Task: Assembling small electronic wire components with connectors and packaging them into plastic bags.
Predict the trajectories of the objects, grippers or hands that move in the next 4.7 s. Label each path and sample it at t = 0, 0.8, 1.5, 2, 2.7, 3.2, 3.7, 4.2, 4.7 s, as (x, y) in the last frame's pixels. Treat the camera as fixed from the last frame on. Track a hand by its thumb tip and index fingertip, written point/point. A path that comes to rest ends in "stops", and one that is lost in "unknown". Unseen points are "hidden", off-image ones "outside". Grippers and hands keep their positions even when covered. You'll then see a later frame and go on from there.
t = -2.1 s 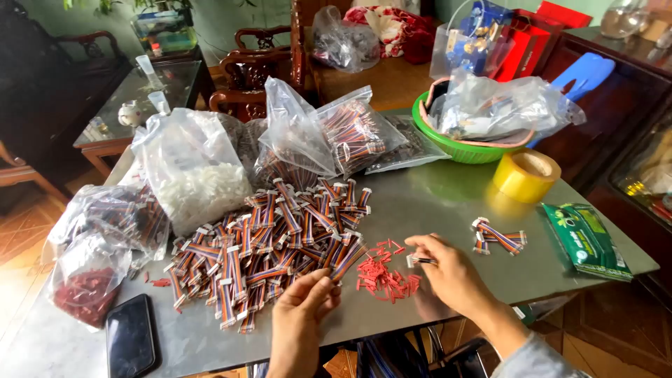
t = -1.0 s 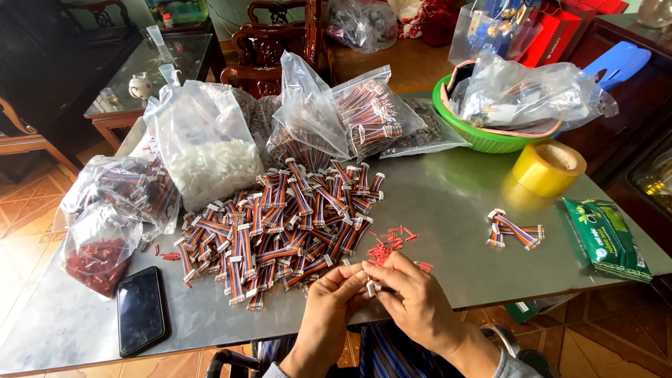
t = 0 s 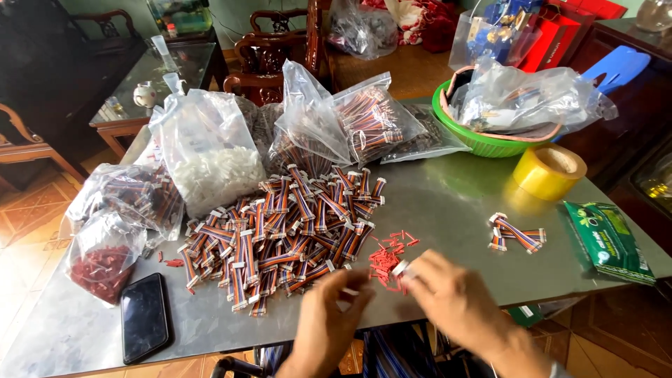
small black tool with white connector tip: (406, 272) (428, 245) (415, 243) (436, 245) (383, 291) (381, 278) (389, 280) (459, 243) (432, 243)
striped ribbon cable with white connectors: (401, 268) (516, 231) stops
striped ribbon cable with white connectors: hidden hidden (306, 263) (367, 251) (373, 276) (377, 276) (380, 278) (493, 231) (507, 246)
left hand: (371, 292)/(372, 279) (314, 239)/(317, 231) (319, 261)/(324, 257) (345, 269)/(344, 260) (367, 278)/(372, 269) (374, 281)/(373, 274) (370, 294)/(371, 280) (314, 266)/(311, 259) (290, 228)/(282, 212)
right hand: (404, 282)/(414, 284) (427, 249)/(422, 247) (416, 246)/(411, 247) (431, 248)/(421, 228) (379, 287)/(366, 268) (384, 281)/(395, 292) (390, 286)/(398, 286) (454, 246)/(449, 240) (433, 250)/(440, 242)

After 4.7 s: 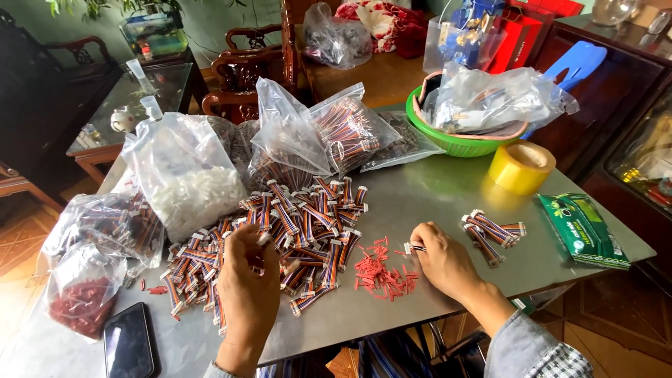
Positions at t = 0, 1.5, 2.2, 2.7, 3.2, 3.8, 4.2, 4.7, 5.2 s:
small black tool with white connector tip: (414, 248) (363, 291) (428, 245) (415, 252) (425, 244) (367, 305) (357, 309) (360, 292) (398, 263)
striped ribbon cable with white connectors: (258, 248) (358, 291) (416, 238) (461, 235) stops
striped ribbon cable with white connectors: hidden hidden hidden (340, 239) (312, 239) (352, 287) (349, 293) (355, 290) (383, 256)
left hand: (269, 246)/(259, 231) (354, 293)/(356, 286) (360, 275)/(353, 255) (337, 249)/(333, 242) (317, 242)/(317, 239) (343, 291)/(344, 276) (346, 291)/(350, 283) (352, 295)/(354, 288) (340, 290)/(334, 271)
right hand: (415, 254)/(420, 246) (367, 293)/(379, 304) (420, 254)/(425, 253) (411, 256)/(405, 252) (427, 246)/(415, 244) (369, 293)/(352, 276) (352, 308)/(340, 275) (361, 292)/(374, 305) (399, 268)/(403, 268)

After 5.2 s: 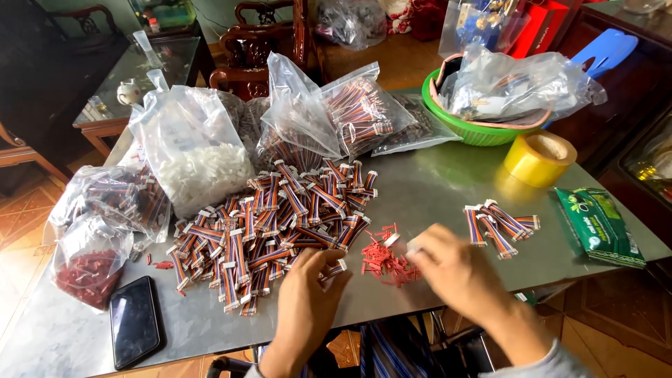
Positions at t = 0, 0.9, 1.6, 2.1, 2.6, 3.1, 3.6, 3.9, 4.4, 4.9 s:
small black tool with white connector tip: (411, 251) (422, 250) (381, 286) (378, 273) (371, 273) (456, 231) (453, 244) (451, 248) (455, 252) (430, 257)
striped ribbon cable with white connectors: (396, 243) (471, 226) (471, 226) (471, 226) (471, 226) hidden hidden hidden hidden hidden
striped ribbon cable with white connectors: (332, 270) (324, 228) (365, 270) (364, 273) (367, 272) (442, 226) (472, 232) stops
left hand: (351, 274)/(345, 256) (312, 236)/(317, 222) (355, 272)/(355, 262) (357, 274)/(359, 267) (367, 277)/(366, 271) (328, 257)/(329, 245) (317, 233)/(316, 229) (341, 240)/(333, 229) (332, 265)/(324, 252) (323, 257)/(319, 252)
right hand: (412, 255)/(415, 256) (427, 251)/(422, 249) (379, 275)/(367, 259) (371, 285)/(377, 282) (375, 277)/(384, 289) (445, 239)/(454, 232) (437, 253)/(435, 247) (441, 259)/(440, 253) (442, 259)/(436, 255) (437, 258)/(433, 255)

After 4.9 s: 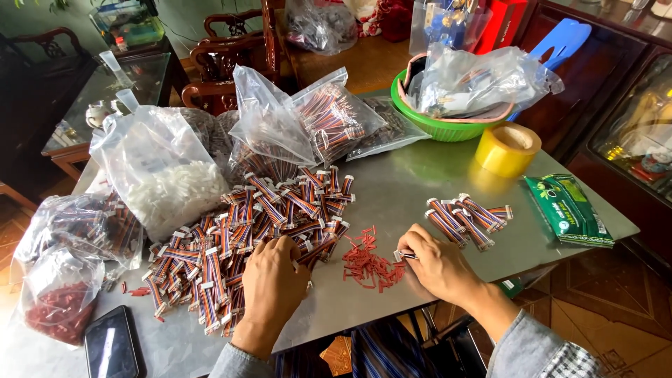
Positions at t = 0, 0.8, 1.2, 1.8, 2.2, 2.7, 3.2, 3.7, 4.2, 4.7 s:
small black tool with white connector tip: (404, 255) (361, 294) (351, 296) (350, 281) (368, 275) (414, 254) (384, 226) (396, 242) (365, 283) (344, 292)
striped ribbon cable with white connectors: (306, 257) (345, 273) (341, 283) (346, 279) (359, 273) (451, 219) hidden hidden hidden hidden
striped ribbon cable with white connectors: hidden hidden hidden hidden hidden (298, 237) (288, 239) (330, 254) (343, 264) (335, 279)
left hand: (298, 266)/(294, 262) (334, 280)/(335, 267) (337, 282)/(342, 274) (343, 283)/(345, 275) (350, 284)/(352, 280) (297, 243)/(298, 236) (286, 249)/(293, 237) (310, 274)/(309, 266) (323, 276)/(324, 264) (329, 279)/(334, 272)
right hand: (411, 256)/(407, 253) (359, 279)/(344, 263) (352, 292)/(332, 272) (353, 281)/(363, 293) (371, 279)/(380, 282) (413, 258)/(402, 255) (387, 229)/(369, 225) (402, 243)/(381, 224) (358, 278)/(340, 267) (342, 289)/(322, 270)

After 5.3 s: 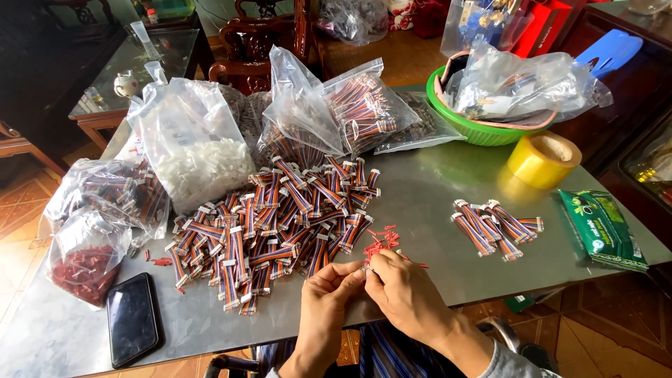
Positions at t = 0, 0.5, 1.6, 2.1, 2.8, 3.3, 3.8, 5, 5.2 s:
small black tool with white connector tip: (370, 269) (446, 228) (419, 224) (380, 285) (373, 273) (384, 276) (422, 236) (423, 214) (426, 239)
striped ribbon cable with white connectors: (366, 268) (437, 222) hidden hidden hidden hidden hidden hidden hidden
striped ribbon cable with white connectors: hidden (361, 224) (304, 203) (365, 269) (368, 272) (374, 265) (462, 223) hidden hidden
striped ribbon cable with white connectors: hidden hidden hidden hidden hidden hidden (367, 221) (343, 268) (348, 250)
left hand: (363, 273)/(367, 267) (357, 235)/(364, 219) (283, 210)/(289, 198) (354, 271)/(354, 256) (362, 273)/(365, 267) (360, 271)/(362, 266) (368, 223)/(368, 214) (320, 265)/(314, 250) (323, 263)/(324, 251)
right hand: (373, 271)/(381, 283) (434, 234)/(447, 232) (416, 225)/(405, 214) (377, 276)/(366, 260) (376, 274)/(388, 286) (374, 286)/(374, 258) (416, 239)/(408, 231) (423, 218)/(412, 217) (424, 248)/(406, 236)

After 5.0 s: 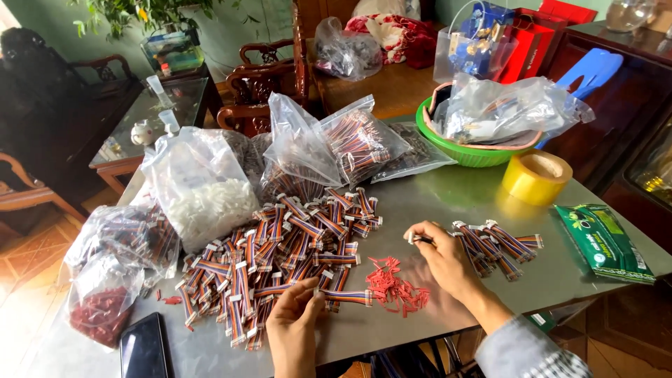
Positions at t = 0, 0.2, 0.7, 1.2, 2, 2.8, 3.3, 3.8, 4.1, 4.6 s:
small black tool with white connector tip: (418, 238) (421, 263) (369, 318) (357, 316) (362, 304) (443, 290) (438, 271) (439, 271) (402, 312) (368, 320)
striped ribbon cable with white connectors: (344, 296) (348, 279) (358, 296) (351, 303) (360, 302) (454, 243) hidden hidden hidden hidden
striped ribbon cable with white connectors: hidden hidden hidden hidden hidden hidden hidden (330, 266) (363, 284) (359, 307)
left hand: (322, 295)/(315, 280) (324, 293)/(324, 281) (345, 300)/(347, 287) (347, 300)/(353, 295) (354, 307)/(354, 300) (351, 260)/(360, 255) (318, 229)/(330, 222) (319, 289)/(323, 279) (343, 301)/(341, 288) (354, 306)/(358, 297)
right hand: (418, 242)/(408, 242) (420, 272)/(401, 261) (365, 302)/(353, 286) (351, 318)/(339, 284) (361, 307)/(376, 317) (442, 294)/(431, 286) (435, 277)/(433, 269) (432, 274)/(423, 265) (391, 307)/(378, 289) (372, 316)/(352, 299)

